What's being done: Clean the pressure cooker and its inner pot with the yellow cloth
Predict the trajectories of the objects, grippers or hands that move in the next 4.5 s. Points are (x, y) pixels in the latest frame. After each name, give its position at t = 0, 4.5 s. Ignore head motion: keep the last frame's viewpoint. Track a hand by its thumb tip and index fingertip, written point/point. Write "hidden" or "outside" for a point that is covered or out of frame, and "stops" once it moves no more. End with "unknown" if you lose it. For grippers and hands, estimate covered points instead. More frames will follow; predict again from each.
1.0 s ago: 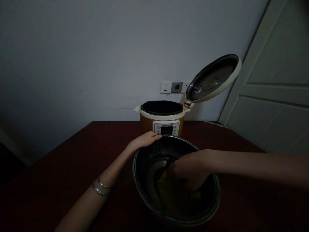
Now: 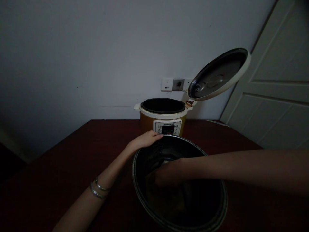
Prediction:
gold inner pot with dark lining: (179, 184) (170, 177)
yellow cloth with black trim: (163, 192) (172, 208)
right hand: (166, 190)/(166, 193) (141, 181)/(145, 217)

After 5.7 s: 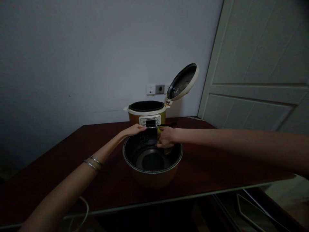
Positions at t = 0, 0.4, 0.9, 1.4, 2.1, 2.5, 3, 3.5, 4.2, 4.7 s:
gold inner pot with dark lining: (153, 157) (153, 158) (154, 159) (154, 159) (153, 155) (155, 152) (154, 151) (155, 153) stops
yellow cloth with black trim: (164, 139) (155, 137) (148, 146) (136, 161) (154, 135) (141, 135) (133, 155) (142, 138) hidden hidden
left hand: (148, 129)/(144, 135) (147, 129)/(144, 135) (148, 128)/(147, 132) (147, 128)/(147, 131) (136, 119)/(130, 128) (160, 166)/(150, 167) (160, 168)/(151, 172) (162, 175)/(151, 173) (164, 177)/(152, 174) (163, 180)/(151, 174)

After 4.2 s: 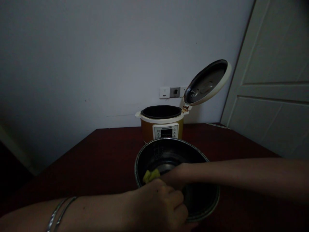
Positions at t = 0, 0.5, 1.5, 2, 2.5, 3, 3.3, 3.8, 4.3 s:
gold inner pot with dark lining: (177, 181) (177, 183) (178, 200) (179, 193) (178, 196) (176, 198) (174, 202) (171, 191) hidden
yellow cloth with black trim: hidden hidden (202, 161) (260, 191) (264, 193) (247, 166) (215, 166) (221, 157) (166, 219)
left hand: (195, 227)/(175, 216) (195, 231)/(175, 214) (165, 145)/(163, 160) outside/(167, 211) (188, 218)/(162, 211) (149, 176)/(135, 184) (130, 171)/(122, 182) (119, 166)/(114, 181) unknown

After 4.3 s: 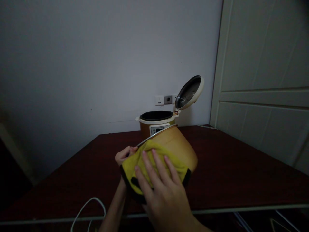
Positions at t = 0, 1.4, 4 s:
yellow cloth with black trim: (154, 168) (166, 164) (155, 158)
right hand: (141, 184)/(136, 166) (149, 182)/(143, 169) (141, 179)/(137, 163)

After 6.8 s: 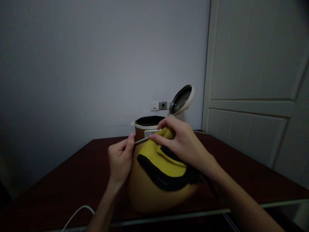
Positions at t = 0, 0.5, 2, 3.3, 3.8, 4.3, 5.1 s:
gold inner pot with dark lining: (162, 172) (160, 170) (161, 163) (149, 158) (159, 187) (161, 187) (159, 170)
yellow cloth with black trim: (164, 161) (156, 156) (155, 163) (172, 136) (166, 168) (161, 173) (159, 162)
left hand: (135, 136)/(129, 156) (123, 141)/(119, 160) (119, 146)/(120, 160) unknown
right hand: (151, 135)/(158, 132) (138, 191)/(139, 175) (125, 178)/(126, 177) (162, 126)/(165, 132) (153, 150)/(164, 153) (145, 157)/(155, 155) (158, 171)/(154, 159)

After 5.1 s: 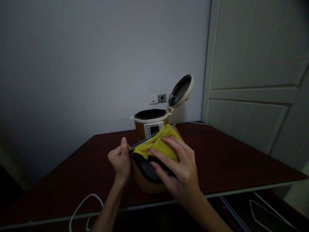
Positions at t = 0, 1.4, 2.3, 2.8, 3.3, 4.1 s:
gold inner pot with dark lining: (158, 161) (155, 166) (156, 170) (157, 172) (159, 167) (157, 161)
yellow cloth with black trim: (157, 153) (184, 139) (189, 151) (190, 155) (185, 154) (164, 150)
left hand: (125, 139)/(130, 154) (113, 141)/(117, 155) (115, 142)/(118, 158) (116, 141)/(117, 159) (120, 135)/(132, 142) (131, 133)/(126, 150)
right hand: (156, 162)/(152, 151) (183, 142)/(179, 133) (199, 140)/(185, 143) (183, 136)/(176, 137) (180, 135)/(178, 136) (162, 136)/(168, 127)

